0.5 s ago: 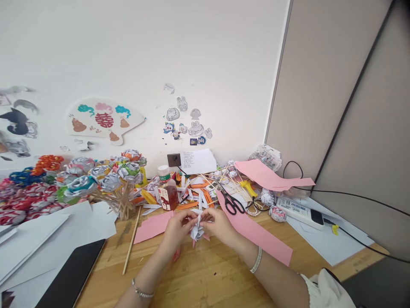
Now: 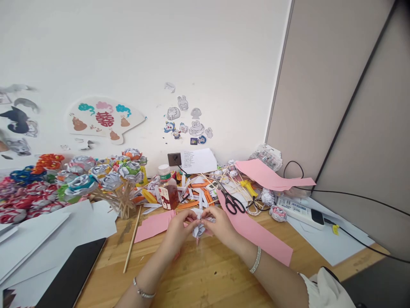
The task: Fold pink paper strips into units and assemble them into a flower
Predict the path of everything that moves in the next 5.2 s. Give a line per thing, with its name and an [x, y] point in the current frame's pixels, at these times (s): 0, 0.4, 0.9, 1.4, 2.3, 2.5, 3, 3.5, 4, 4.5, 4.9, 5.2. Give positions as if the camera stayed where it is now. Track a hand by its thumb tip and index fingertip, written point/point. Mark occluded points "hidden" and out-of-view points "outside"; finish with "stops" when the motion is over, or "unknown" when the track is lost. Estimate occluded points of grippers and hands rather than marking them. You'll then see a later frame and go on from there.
white paper flower with pink petals: [199, 230] [199, 235] [200, 240] [200, 236] [203, 234] [201, 234] [201, 237] [200, 237] [198, 239] [198, 239] [198, 237] [198, 234]
left hand: [201, 221]/[199, 221] [202, 223]/[197, 226] [202, 224]/[198, 230] [200, 222]/[198, 228] [201, 225]/[201, 227] [199, 224]/[199, 228] [200, 228]/[200, 230] [199, 226]/[202, 223] [200, 223]/[198, 228] [200, 221]/[200, 227] [200, 221]/[199, 224] [200, 218]/[198, 223]
right hand: [202, 221]/[201, 218] [199, 225]/[202, 220] [200, 230]/[201, 225] [202, 224]/[202, 224] [202, 220]/[200, 224] [202, 225]/[200, 222] [201, 228]/[201, 226] [201, 230]/[200, 229] [198, 231]/[198, 237] [197, 234]/[195, 235] [198, 230]/[195, 234] [206, 212]/[203, 215]

